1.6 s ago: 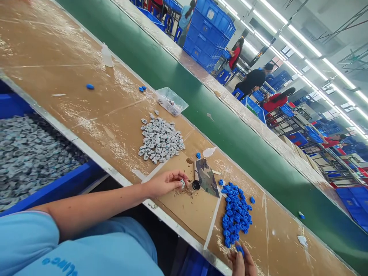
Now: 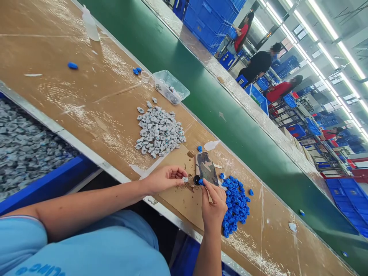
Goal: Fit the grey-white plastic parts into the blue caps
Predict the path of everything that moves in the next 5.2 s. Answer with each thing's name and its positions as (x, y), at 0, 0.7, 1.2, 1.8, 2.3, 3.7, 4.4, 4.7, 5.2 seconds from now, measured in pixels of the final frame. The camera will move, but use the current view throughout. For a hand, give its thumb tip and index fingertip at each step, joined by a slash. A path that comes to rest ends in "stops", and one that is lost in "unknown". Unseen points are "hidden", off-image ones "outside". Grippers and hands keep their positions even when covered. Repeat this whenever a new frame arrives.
grey-white plastic part: (185, 179) (187, 182) (187, 183) (186, 190) (185, 193) (189, 193) (190, 198) (190, 200) (185, 213)
blue plastic cap: (201, 181) (205, 182) (204, 183) (191, 190) (188, 194) (192, 192) (193, 198) (192, 201) (187, 214)
left hand: (188, 185)/(187, 178) (188, 186)/(187, 181) (188, 187)/(187, 180) (187, 193)/(188, 184) (188, 195)/(189, 186) (191, 191)/(184, 194) (191, 195)/(179, 199) (185, 198)/(184, 201) (181, 212)/(184, 218)
right hand: (204, 187)/(202, 180) (206, 185)/(207, 180) (206, 188)/(205, 182) (192, 194)/(192, 185) (190, 197)/(188, 191) (190, 195)/(191, 190) (188, 198)/(188, 194) (189, 205)/(188, 200) (185, 220)/(187, 218)

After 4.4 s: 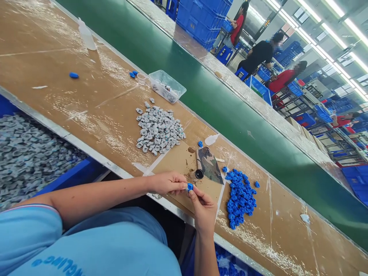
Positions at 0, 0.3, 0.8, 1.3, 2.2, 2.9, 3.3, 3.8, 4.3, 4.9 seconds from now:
grey-white plastic part: (187, 187) (188, 189) (183, 201) (197, 161) (206, 123) (221, 121) stops
blue plastic cap: (190, 187) (190, 191) (186, 204) (201, 161) (209, 123) (225, 122) stops
blue plastic cap: hidden hidden hidden hidden hidden hidden (228, 177) (218, 186) (210, 179) (202, 176)
left hand: (192, 187)/(181, 193) (187, 191)/(187, 195) (182, 203)/(186, 209) (191, 164)/(187, 166) (199, 126)/(194, 127) (200, 121)/(199, 120) (182, 138)/(184, 136) (184, 136)/(186, 138) (191, 174)/(189, 170) (189, 182)/(188, 176)
right hand: (190, 192)/(191, 188) (192, 198)/(191, 194) (188, 212)/(188, 209) (204, 200)/(204, 193) (216, 197)/(217, 192) (228, 182)/(227, 180) (226, 179)/(228, 181) (223, 186)/(219, 180) (210, 183)/(212, 176) (205, 180)/(203, 174)

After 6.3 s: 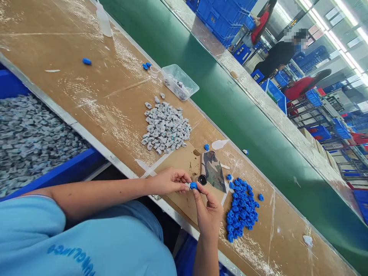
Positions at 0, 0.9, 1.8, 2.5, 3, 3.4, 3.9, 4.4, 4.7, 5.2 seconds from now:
grey-white plastic part: (189, 185) (188, 186) (192, 189) (224, 113) (227, 108) stops
blue plastic cap: (193, 186) (191, 186) (195, 189) (226, 113) (229, 111) stops
blue plastic cap: hidden hidden hidden hidden (228, 182) (226, 185) (214, 185) (206, 182) (206, 182) (195, 185)
left hand: (192, 191)/(190, 185) (192, 188)/(188, 188) (193, 192)/(184, 195) (220, 118)/(215, 122) (200, 127)/(202, 128) (183, 147)/(182, 150) (191, 179)/(196, 181) (192, 185)/(195, 180) (191, 186)/(192, 179) (192, 191)/(192, 183)
right hand: (195, 191)/(195, 185) (190, 194)/(191, 188) (192, 198)/(193, 190) (229, 204)/(228, 200) (228, 180)/(225, 175) (225, 185)/(225, 180) (213, 191)/(214, 181) (209, 188)/(208, 180) (209, 188)/(207, 180) (196, 191)/(198, 184)

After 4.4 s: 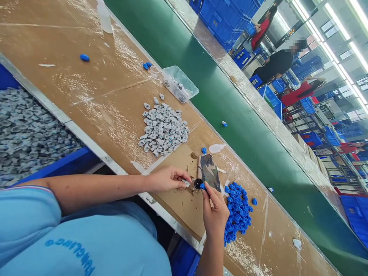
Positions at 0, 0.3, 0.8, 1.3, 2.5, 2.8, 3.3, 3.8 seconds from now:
grey-white plastic part: (186, 183) (187, 184) (187, 188) (187, 190) (186, 194) (184, 195) (184, 198) (184, 198)
blue plastic cap: (202, 186) (201, 186) (192, 189) (190, 192) (190, 197) (187, 198) stops
left hand: (188, 188)/(191, 183) (187, 189)/(188, 183) (188, 195)/(188, 187) (189, 198)/(187, 187) (187, 198)/(188, 204) (185, 198)/(186, 203) (185, 202)/(181, 207) (183, 202)/(179, 206)
right hand: (205, 192)/(204, 183) (204, 192)/(203, 183) (192, 195)/(194, 188) (190, 200)/(190, 190) (189, 205)/(189, 196) (190, 206)/(188, 195) (187, 208)/(187, 194) (187, 210)/(189, 195)

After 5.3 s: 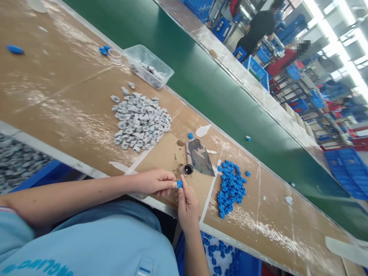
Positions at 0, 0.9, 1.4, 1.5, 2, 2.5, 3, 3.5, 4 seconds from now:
grey-white plastic part: (176, 184) (198, 103) (194, 105) stops
blue plastic cap: (179, 184) (200, 104) (188, 107) stops
blue plastic cap: hidden hidden (226, 192) (222, 188) (203, 180) (198, 174) (192, 171) (193, 172) (179, 177)
left hand: (181, 187)/(170, 193) (199, 105)/(192, 104) (150, 149)/(152, 148) (146, 150)/(149, 151) (172, 174)/(175, 173) (175, 178)/(178, 172) (175, 180)/(177, 172) (176, 180)/(176, 174) (176, 184)/(176, 175)
right hand: (180, 190)/(179, 175) (222, 196)/(223, 197) (223, 193)/(226, 190) (219, 192)/(220, 188) (200, 183)/(200, 176) (198, 178)/(199, 170) (194, 175)/(194, 168) (194, 176)/(195, 169) (180, 182)/(180, 174)

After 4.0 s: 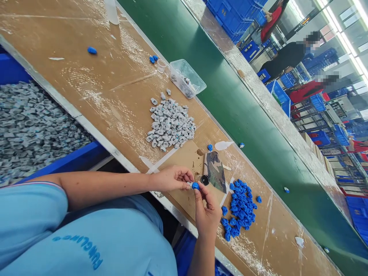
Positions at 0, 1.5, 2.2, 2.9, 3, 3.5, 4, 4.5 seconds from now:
grey-white plastic part: (191, 185) (193, 187) (192, 192) (219, 156) (221, 142) (221, 117) (231, 125) (231, 125)
blue plastic cap: (195, 186) (196, 188) (196, 192) (224, 158) (226, 143) (224, 119) (233, 127) (233, 127)
blue plastic cap: hidden hidden hidden hidden hidden (222, 209) (220, 201) (212, 189)
left hand: (193, 192)/(192, 183) (194, 192)/(188, 189) (191, 197)/(180, 198) (205, 155)/(199, 158) (213, 142)/(207, 144) (222, 120)/(219, 118) (179, 147)/(180, 148) (186, 152)/(188, 155)
right hand: (197, 191)/(197, 183) (192, 195)/(192, 186) (190, 199)/(188, 192) (224, 210)/(222, 206) (228, 211)/(229, 209) (222, 208)/(223, 207) (216, 204)/(221, 200) (212, 193)/(214, 185)

